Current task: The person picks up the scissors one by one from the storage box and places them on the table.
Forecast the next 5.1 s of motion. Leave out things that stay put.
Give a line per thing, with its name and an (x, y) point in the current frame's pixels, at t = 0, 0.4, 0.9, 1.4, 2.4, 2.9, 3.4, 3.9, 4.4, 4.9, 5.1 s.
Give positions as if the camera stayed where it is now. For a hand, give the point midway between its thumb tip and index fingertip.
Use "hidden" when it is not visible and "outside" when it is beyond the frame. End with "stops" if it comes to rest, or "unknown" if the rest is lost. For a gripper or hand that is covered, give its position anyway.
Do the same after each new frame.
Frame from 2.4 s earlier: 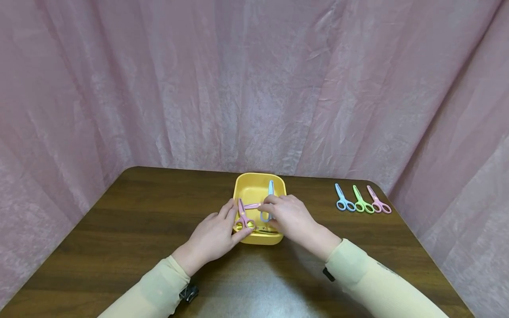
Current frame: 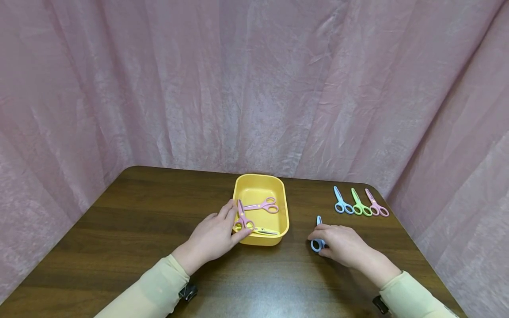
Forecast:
light blue scissors: (320, 235) (319, 236) (319, 235) (318, 235) (320, 235) (320, 234) (319, 230) (317, 224) (319, 220) (319, 216) (319, 214)
right hand: (311, 247) (311, 247) (311, 247) (312, 248) (312, 254) (312, 255) (310, 249) (309, 240) (309, 237) (309, 231) (310, 228)

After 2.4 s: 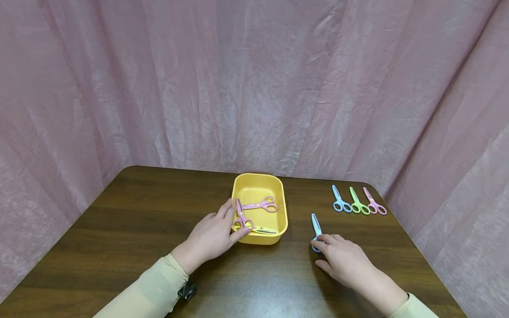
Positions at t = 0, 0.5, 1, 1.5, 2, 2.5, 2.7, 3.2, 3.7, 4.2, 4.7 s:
light blue scissors: (318, 233) (318, 233) (317, 229) (316, 222) (317, 219) (318, 215) (318, 212) (318, 209) (317, 207) stops
right hand: (311, 252) (310, 253) (308, 248) (308, 239) (308, 235) (308, 230) (308, 227) (308, 222) (307, 220) stops

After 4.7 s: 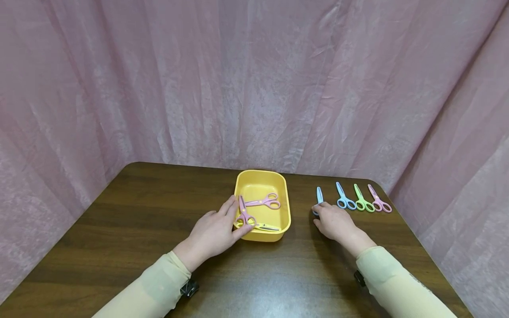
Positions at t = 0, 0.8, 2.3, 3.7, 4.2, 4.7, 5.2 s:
right hand: (310, 214) (310, 214) (310, 214) (314, 208) (314, 204) (314, 204) (311, 198)

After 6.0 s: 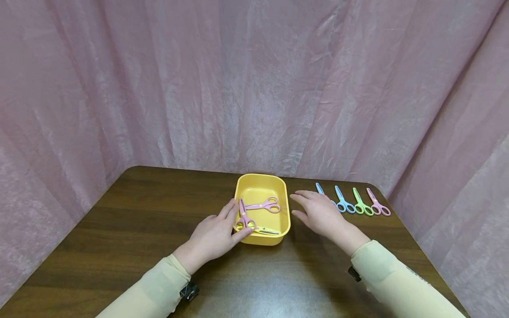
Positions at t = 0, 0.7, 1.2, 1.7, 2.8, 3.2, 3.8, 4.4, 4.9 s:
right hand: (290, 203) (274, 210) (270, 216) (269, 216) (270, 212) (267, 212) stops

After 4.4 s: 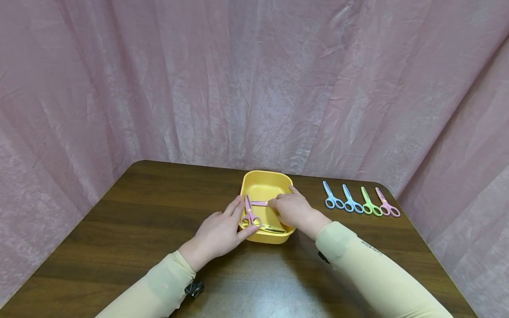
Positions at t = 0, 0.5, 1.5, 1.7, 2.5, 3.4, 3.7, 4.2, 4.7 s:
pink scissors: (268, 204) (268, 204) (268, 205) (268, 205) (269, 204) (269, 199) (275, 199) (285, 203) (297, 207)
right hand: (273, 212) (272, 213) (269, 212) (269, 212) (269, 212) (271, 207) (276, 209) (289, 216) (300, 222)

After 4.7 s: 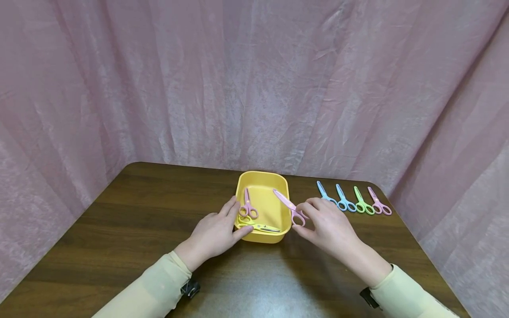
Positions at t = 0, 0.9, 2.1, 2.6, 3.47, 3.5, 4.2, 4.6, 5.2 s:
pink scissors: (292, 207) (319, 219) (336, 233) (330, 232) (325, 233) stops
right hand: (294, 221) (319, 233) (333, 242) (326, 243) (321, 247) (321, 247) (321, 252) (319, 257) (318, 261)

